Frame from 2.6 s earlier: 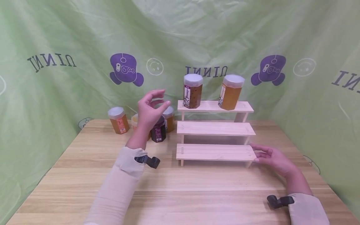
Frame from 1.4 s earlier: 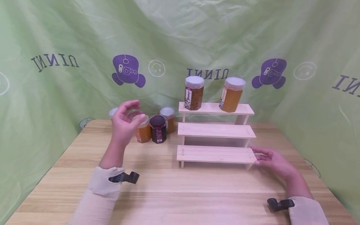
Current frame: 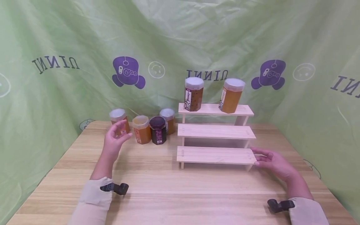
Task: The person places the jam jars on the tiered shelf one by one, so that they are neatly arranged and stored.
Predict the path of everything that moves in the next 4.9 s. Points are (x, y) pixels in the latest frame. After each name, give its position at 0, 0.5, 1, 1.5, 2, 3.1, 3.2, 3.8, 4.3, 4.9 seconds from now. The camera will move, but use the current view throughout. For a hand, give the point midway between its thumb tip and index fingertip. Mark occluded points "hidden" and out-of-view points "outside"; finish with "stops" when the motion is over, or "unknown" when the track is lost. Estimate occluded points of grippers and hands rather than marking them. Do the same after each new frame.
orange jam jar with translucent lid: (142, 130) (142, 130) (142, 130) (142, 130) (140, 133) (139, 138) (140, 138) (146, 136) (151, 135) (157, 134)
left hand: (128, 127) (132, 129) (136, 126) (139, 125) (136, 128) (135, 132) (136, 132) (141, 131) (146, 129) (152, 127)

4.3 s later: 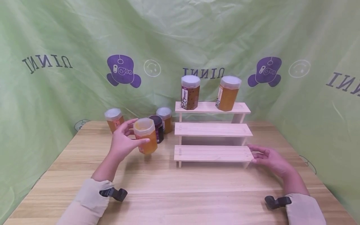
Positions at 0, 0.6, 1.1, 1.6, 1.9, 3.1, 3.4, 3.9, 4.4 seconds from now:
orange jam jar with translucent lid: (146, 136) (152, 134) (157, 132) (165, 133) (169, 132) (191, 128) (197, 127) (209, 124) (220, 123)
left hand: (142, 129) (149, 126) (155, 124) (162, 124) (167, 124) (190, 120) (196, 118) (208, 115) (221, 113)

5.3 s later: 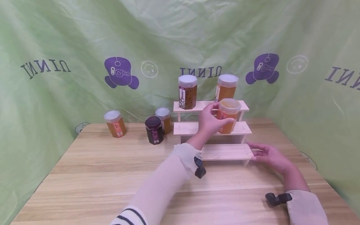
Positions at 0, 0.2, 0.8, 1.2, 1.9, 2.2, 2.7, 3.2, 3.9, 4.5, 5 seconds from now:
left hand: (228, 111) (229, 110) (228, 114) (224, 117) (212, 121) (207, 123) (199, 127) (183, 127) (164, 127) (154, 124) (152, 124)

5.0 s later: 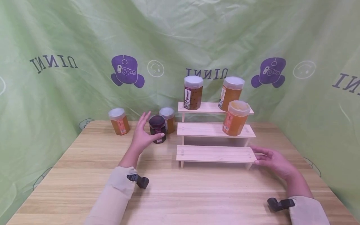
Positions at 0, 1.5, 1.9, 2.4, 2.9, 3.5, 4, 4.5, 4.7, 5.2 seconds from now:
dark purple jam jar: (157, 129) (157, 131) (158, 133) (158, 133) (159, 133) (160, 132) (162, 129) (165, 127) (166, 126) (173, 122)
left hand: (156, 123) (156, 126) (156, 127) (156, 127) (157, 127) (158, 126) (160, 122) (163, 119) (165, 117) (173, 114)

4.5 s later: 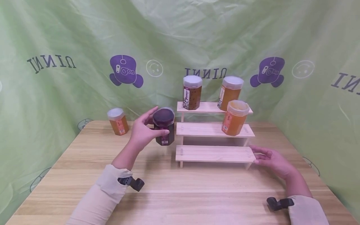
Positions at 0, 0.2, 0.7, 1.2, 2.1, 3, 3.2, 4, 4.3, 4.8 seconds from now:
dark purple jam jar: (164, 127) (165, 126) (172, 123) (181, 120) (188, 118) (191, 117) stops
left hand: (163, 119) (164, 117) (172, 114) (181, 112) (188, 110) (191, 108) (190, 110) (178, 116) (171, 117) (159, 121)

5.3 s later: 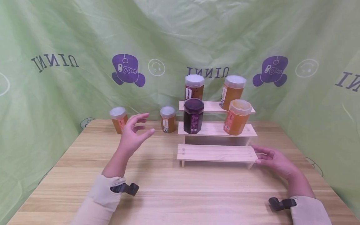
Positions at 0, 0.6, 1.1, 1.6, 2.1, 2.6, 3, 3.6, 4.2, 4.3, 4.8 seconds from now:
amber jam jar with white lid and red label: (120, 120) (120, 120) (120, 120) (120, 120) (120, 120) (120, 120) (120, 120) (121, 122) (124, 127) (124, 128) (127, 132)
left hand: (150, 123) (129, 121) (116, 120) (112, 116) (114, 115) (114, 115) (115, 114) (115, 117) (118, 121) (119, 122) (121, 127)

